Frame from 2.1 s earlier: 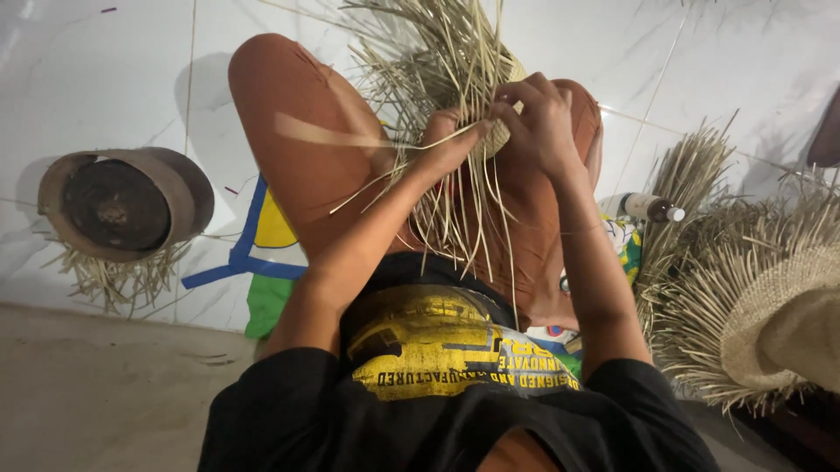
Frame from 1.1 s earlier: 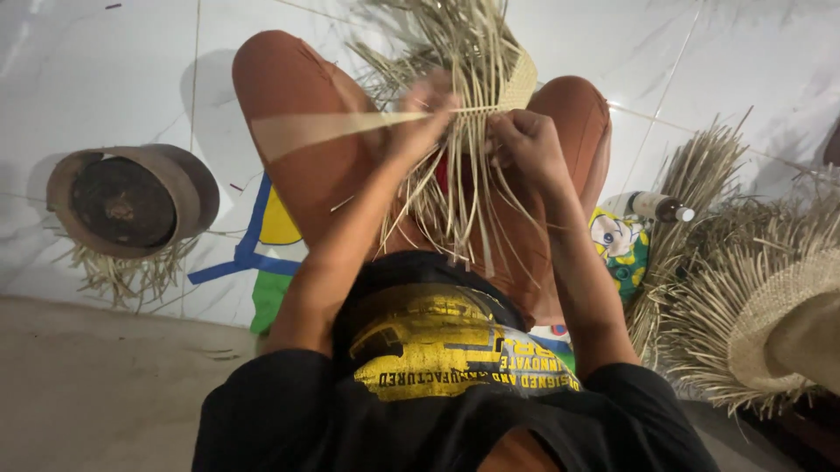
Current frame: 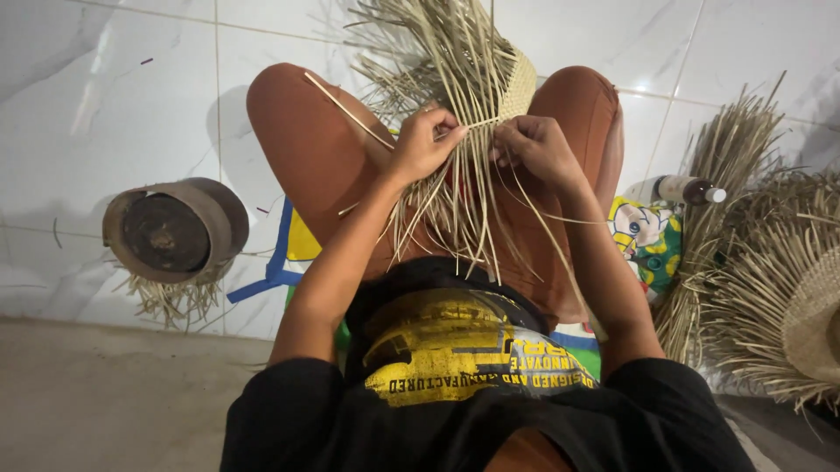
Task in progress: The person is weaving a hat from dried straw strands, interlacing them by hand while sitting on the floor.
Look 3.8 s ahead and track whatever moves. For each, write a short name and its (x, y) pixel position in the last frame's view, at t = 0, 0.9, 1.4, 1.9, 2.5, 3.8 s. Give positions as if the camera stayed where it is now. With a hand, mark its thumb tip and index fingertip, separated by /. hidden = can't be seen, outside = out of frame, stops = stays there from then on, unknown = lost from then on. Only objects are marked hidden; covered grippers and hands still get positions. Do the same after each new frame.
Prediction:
left hand: (467, 133)/(456, 130) (463, 133)/(463, 136) (466, 132)/(466, 132) (466, 129)/(468, 125) (469, 126)/(471, 119) (481, 131)/(479, 127)
right hand: (496, 129)/(499, 144) (466, 129)/(477, 121) (472, 131)/(474, 126) (475, 128)/(473, 123) (471, 144)/(480, 135) (481, 122)/(482, 125)

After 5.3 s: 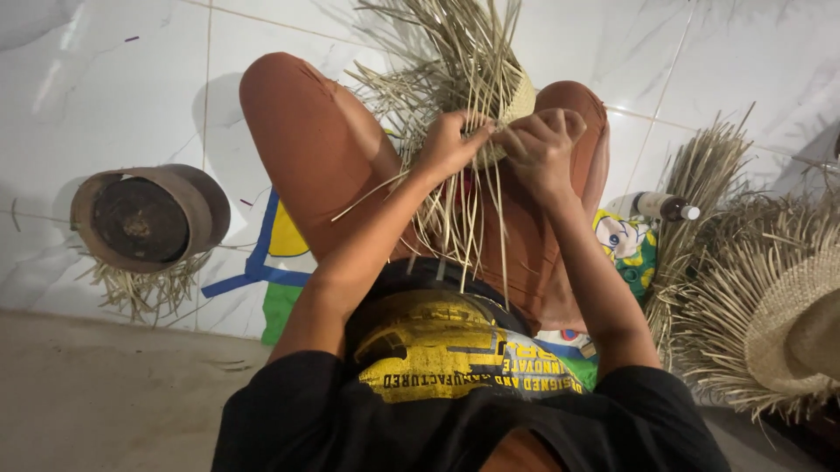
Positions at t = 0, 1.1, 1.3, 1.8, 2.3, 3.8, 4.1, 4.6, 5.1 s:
partly woven straw hat with loose strands: (478, 92) (473, 92) (473, 87) (476, 94) (472, 94) (466, 67) (469, 72) (486, 74) (490, 72)
left hand: (489, 129)/(486, 132) (495, 136)/(489, 125) (493, 131)/(485, 116) (505, 135)/(481, 150) (476, 142)/(470, 132) (452, 123)/(453, 123) (452, 125)/(454, 123) (470, 126)/(463, 121) (473, 132)/(473, 121)
right hand: (496, 134)/(499, 139) (509, 129)/(505, 123) (498, 139)/(497, 132) (424, 215)/(413, 215) (497, 133)/(500, 150) (459, 130)/(469, 113) (467, 120)/(478, 118) (480, 123)/(485, 113) (481, 129)/(487, 102)

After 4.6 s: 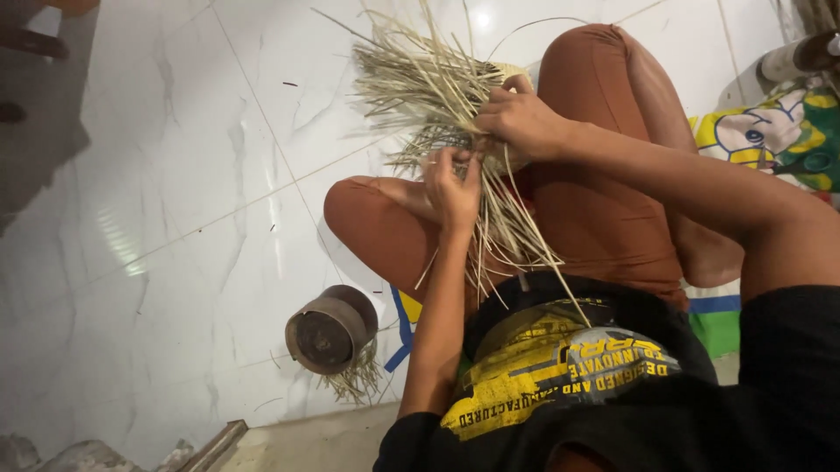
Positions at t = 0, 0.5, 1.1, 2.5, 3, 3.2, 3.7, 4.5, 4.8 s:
left hand: (480, 156)/(471, 156) (483, 161)/(479, 151) (483, 164)/(480, 154) (482, 160)/(483, 159) (486, 158)/(482, 159) (489, 160)/(488, 159) (487, 157)/(486, 150) (488, 160)/(481, 148) (489, 158)/(478, 152)
right hand: (490, 146)/(487, 136) (491, 152)/(480, 128) (482, 151)/(481, 133) (503, 158)/(500, 158) (494, 149)/(497, 151) (492, 155)/(495, 153) (497, 152)/(498, 155) (498, 149)/(497, 147) (497, 150)/(497, 147)

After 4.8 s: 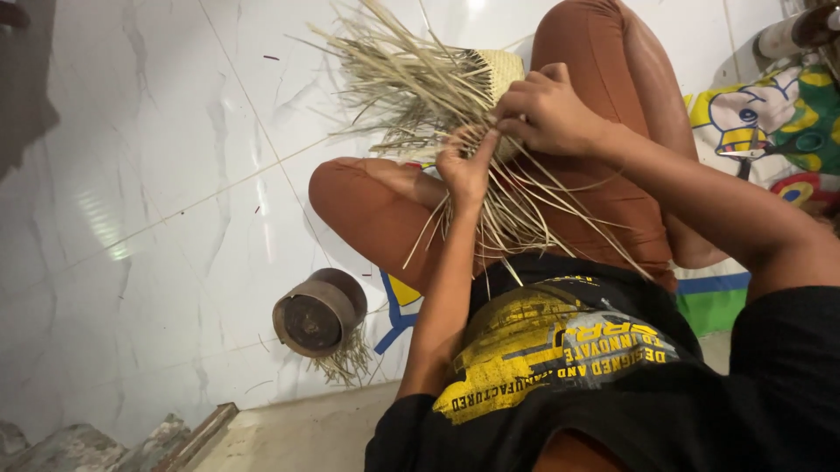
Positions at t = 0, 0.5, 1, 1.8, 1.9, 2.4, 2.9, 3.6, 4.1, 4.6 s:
left hand: (494, 135)/(483, 128) (475, 119)/(482, 132) (474, 147)/(466, 145) (468, 148)/(468, 148) (468, 147)/(469, 146) (472, 149)/(472, 138) (468, 141)/(458, 137) (472, 139)/(471, 129) stops
right hand: (503, 127)/(503, 123) (476, 168)/(474, 166) (496, 131)/(505, 134) (506, 123)/(498, 117) (498, 131)/(483, 129) (480, 142)/(478, 134) (486, 123)/(477, 118) (485, 137)/(476, 136) (483, 131)/(485, 133) (490, 118)/(485, 117)

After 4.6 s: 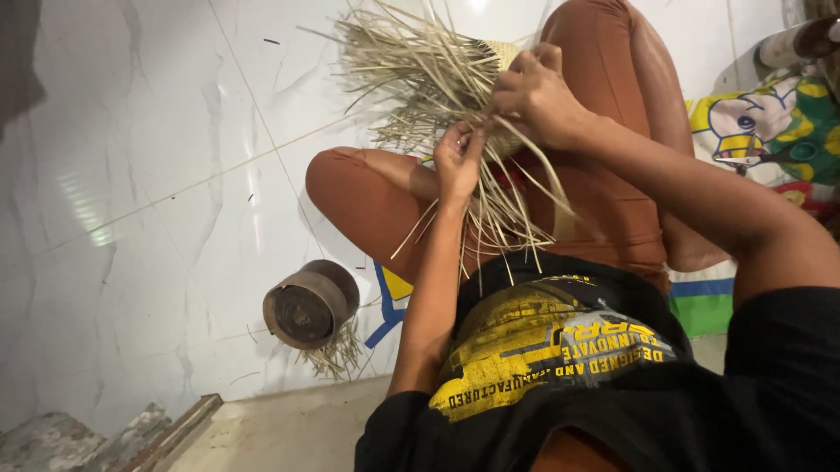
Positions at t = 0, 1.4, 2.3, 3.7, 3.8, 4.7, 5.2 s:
partly woven straw hat with loose strands: (465, 89) (470, 91) (470, 94) (469, 95) (469, 94) (476, 92) (477, 101)
right hand: (500, 115)/(496, 114) (490, 119)/(493, 114) (501, 125)/(507, 123) (507, 127)/(509, 127) (510, 122)/(508, 125) (467, 214)/(465, 214) (516, 125)/(530, 131)

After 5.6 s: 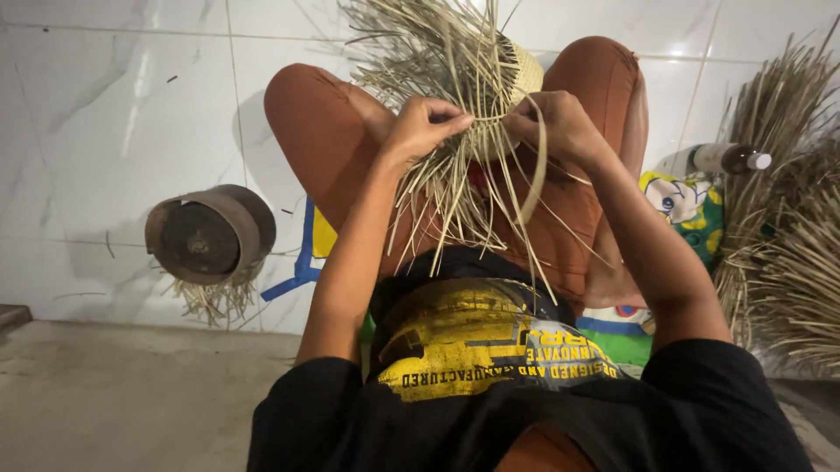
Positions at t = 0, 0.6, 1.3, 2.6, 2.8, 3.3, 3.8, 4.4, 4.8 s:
left hand: (470, 123)/(467, 124) (476, 133)/(474, 126) (479, 134)/(481, 130) (483, 123)/(484, 116) (489, 121)/(488, 113) (488, 124)/(489, 119) (488, 117)/(488, 118) (494, 114)/(486, 128) (495, 121)/(486, 129)
right hand: (509, 124)/(515, 130) (509, 128)/(516, 129) (478, 131)/(484, 121) (486, 127)/(488, 123) (486, 123)/(495, 113) (491, 120)/(488, 119) (495, 127)/(500, 126) (493, 123)/(492, 125) (490, 117)/(499, 110)

